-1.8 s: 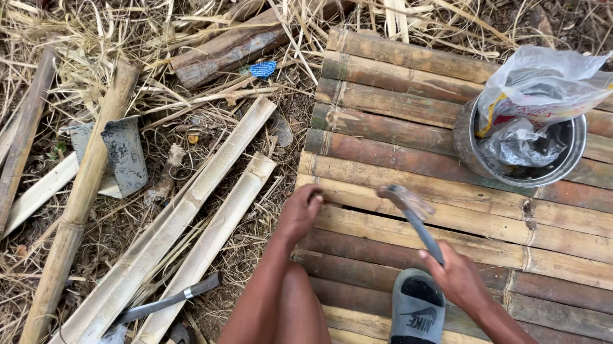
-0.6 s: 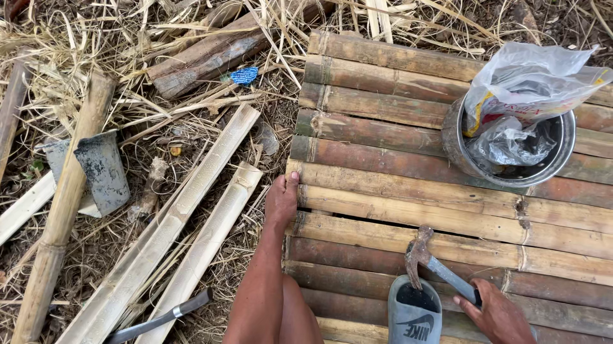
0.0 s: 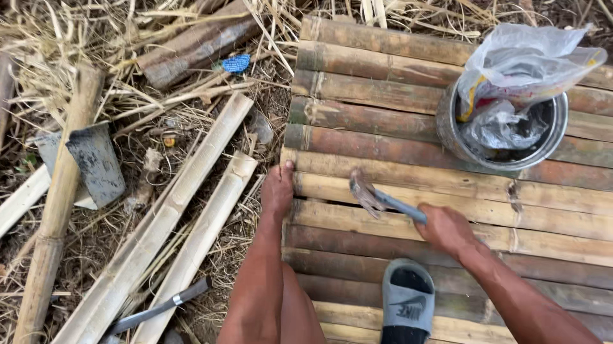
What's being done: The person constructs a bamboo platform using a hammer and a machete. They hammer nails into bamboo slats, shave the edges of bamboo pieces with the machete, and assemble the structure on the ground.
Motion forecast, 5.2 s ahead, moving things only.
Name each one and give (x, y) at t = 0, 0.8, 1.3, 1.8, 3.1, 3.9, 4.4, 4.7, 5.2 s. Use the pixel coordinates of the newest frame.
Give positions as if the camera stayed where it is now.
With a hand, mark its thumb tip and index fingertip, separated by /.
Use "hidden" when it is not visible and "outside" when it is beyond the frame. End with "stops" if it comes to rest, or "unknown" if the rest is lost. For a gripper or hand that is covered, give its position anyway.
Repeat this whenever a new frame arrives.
claw hammer with grey-blue handle: (395, 204) (384, 204) (405, 217) (441, 215) (428, 224) (378, 187) (408, 153) (397, 197) (479, 260)
left hand: (290, 167)/(288, 180) (289, 165)/(288, 180) (289, 166)/(287, 183) (290, 168)/(288, 186) (286, 165)/(286, 178) (288, 164)/(288, 179) (286, 165)/(287, 183) (284, 166)/(288, 182) (264, 181)/(255, 187)
right hand: (415, 218)/(423, 218) (397, 226)/(408, 229) (408, 241)/(418, 248) (435, 239)/(445, 246) (423, 249)/(437, 260) (393, 212)/(403, 203) (418, 188)/(432, 191) (411, 225)/(422, 220) (477, 293)/(491, 296)

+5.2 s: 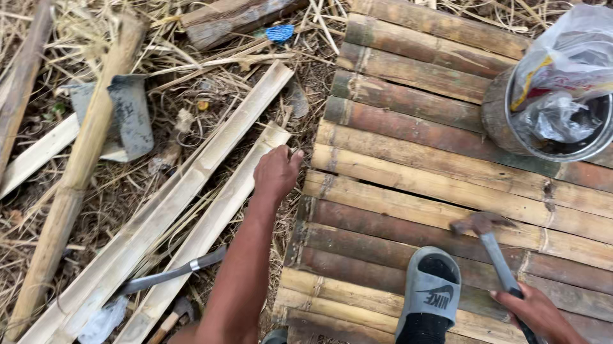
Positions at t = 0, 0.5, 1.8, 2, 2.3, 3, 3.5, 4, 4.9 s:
claw hammer with grey-blue handle: (500, 263) (510, 260) (487, 285) (493, 279) (488, 243) (452, 198) (478, 225) (462, 188) (422, 240)
long split bamboo slat: (180, 193) (180, 193) (180, 193) (180, 193) (180, 193) (180, 193) (180, 193) (180, 193) (207, 127)
left hand: (300, 154)/(288, 160) (213, 230)/(210, 237) (343, 154)/(345, 154) (351, 143)/(350, 145) (366, 141)/(368, 136) (385, 136)/(383, 134) (557, 130)/(545, 106) (141, 243)/(143, 238) (151, 189)/(159, 197)
right hand: (495, 294)/(507, 299) (489, 287)/(510, 302) (470, 312)/(482, 323) (478, 312)/(491, 321) (483, 271)/(498, 284) (461, 230)/(471, 233) (471, 250)/(480, 253) (445, 210)/(459, 206) (439, 264)/(452, 259)

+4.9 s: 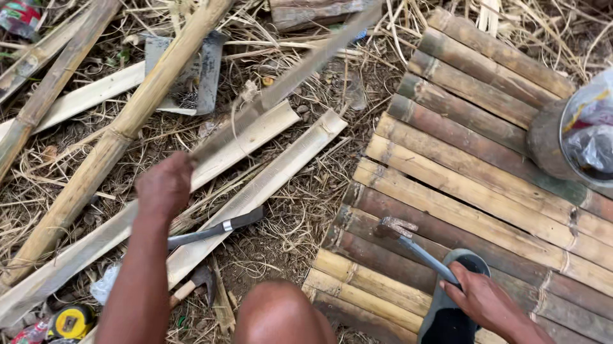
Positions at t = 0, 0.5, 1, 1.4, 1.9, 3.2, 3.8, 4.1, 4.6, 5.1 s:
claw hammer with grey-blue handle: (428, 260) (440, 267) (496, 249) (492, 248) (494, 215) (405, 74) (411, 65) (562, 184) (450, 296) (474, 300)
long split bamboo slat: (244, 119) (249, 36) (295, 27) (259, 21) (245, 24) hidden (428, 141) (377, 129) (306, 104) (304, 138)
left hand: (188, 161)/(189, 171) outside outside outside outside unknown
right hand: (443, 283)/(454, 281) (447, 292)/(460, 293) (490, 278)/(499, 281) (488, 274)/(497, 276) (499, 247)/(508, 244) (430, 107)/(455, 101) (451, 116)/(475, 109) (554, 201)/(574, 201) (444, 323)/(448, 314) (459, 323)/(462, 326)

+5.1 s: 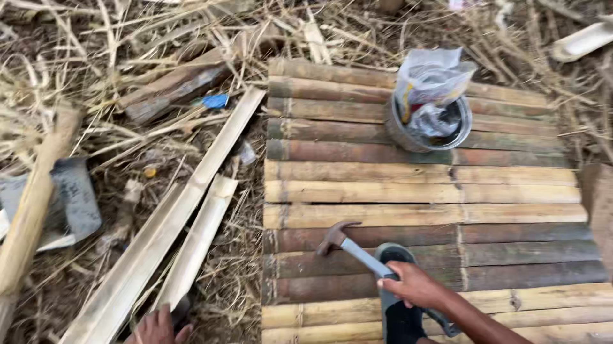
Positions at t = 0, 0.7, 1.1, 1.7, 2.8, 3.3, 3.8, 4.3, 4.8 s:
claw hammer with grey-blue handle: (369, 261) (387, 246) (386, 214) stops
machete with dark handle: (177, 311) (242, 268) (385, 223) (426, 204) (380, 135) (377, 135) (379, 142) (382, 138) (385, 135)
long split bamboo slat: (190, 203) (190, 203) (190, 203) (190, 203) (190, 203) (190, 203) (190, 203) (170, 215) (125, 184)
left hand: (189, 327)/(164, 303) (283, 268)/(284, 258) (440, 247)/(434, 250) (457, 211)/(449, 207) (404, 129)/(396, 140) (394, 127)/(387, 128) (210, 205)/(188, 203) (184, 219)/(150, 211) (113, 208)/(106, 218)
right hand: (378, 282)/(384, 282) (406, 260)/(411, 243) (446, 272)/(445, 227) (463, 230)/(468, 192) (416, 81)/(416, 101) (398, 88)/(406, 102) (411, 96)/(418, 115) unknown

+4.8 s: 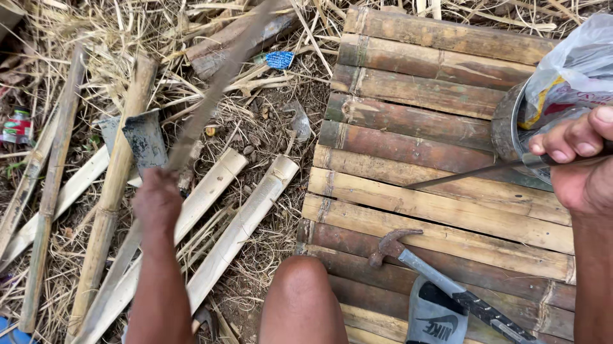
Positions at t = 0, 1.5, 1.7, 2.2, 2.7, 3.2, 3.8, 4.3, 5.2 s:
machete with dark handle: (503, 167) (497, 169) (496, 168) (502, 167) (508, 162) (503, 160) (456, 159) (500, 215) (468, 174)
long split bamboo slat: (182, 153) (137, 134) (143, 129) (190, 105) (207, 134) (189, 181) (185, 185) (172, 192) (122, 201)
left hand: (172, 173)/(167, 181) outside/(7, 85) outside/(31, 83) (172, 120)/(200, 87) (216, 151)/(250, 138) (178, 179)/(215, 162) (180, 187)/(224, 166) (176, 195)/(217, 162) (182, 194)/(233, 162)
right hand: (597, 118)/(597, 157) (580, 126)/(584, 148) (579, 125)/(585, 143) (577, 117)/(586, 143) (582, 115)/(589, 140) (567, 110)/(578, 131) (448, 133)/(459, 145) (543, 206)/(539, 215) (473, 267)/(489, 264)

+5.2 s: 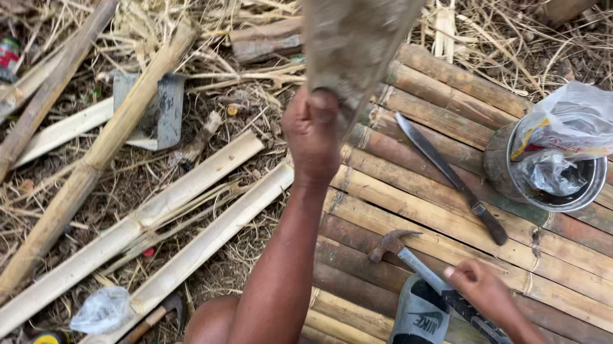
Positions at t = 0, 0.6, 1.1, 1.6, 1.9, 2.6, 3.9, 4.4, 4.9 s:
claw hammer with grey-blue handle: (433, 279) (413, 271) (274, 178) (321, 202) (284, 168) (309, 276) (418, 295) (436, 264) (436, 268)
long split bamboo slat: (350, 62) (370, 57) (360, 72) (367, 72) (380, 80) (399, 71) (419, 91) (432, 18) (431, 26)
left hand: (319, 104)/(336, 103) (338, 82)/(367, 86) (337, 73)/(357, 93) (347, 76)/(368, 98) (356, 83)/(372, 106) (381, 74)/(384, 100) (511, 6)/outside (467, 29)/(447, 21) (412, 27)/(435, 23)
right hand: (449, 272)/(459, 274) (427, 308)/(425, 281) (276, 223)/(286, 209) (301, 219)/(311, 213) (296, 234)/(304, 217) (285, 226)/(306, 207) (438, 340)/(438, 309) (434, 295)/(438, 287) (432, 296)/(433, 292)

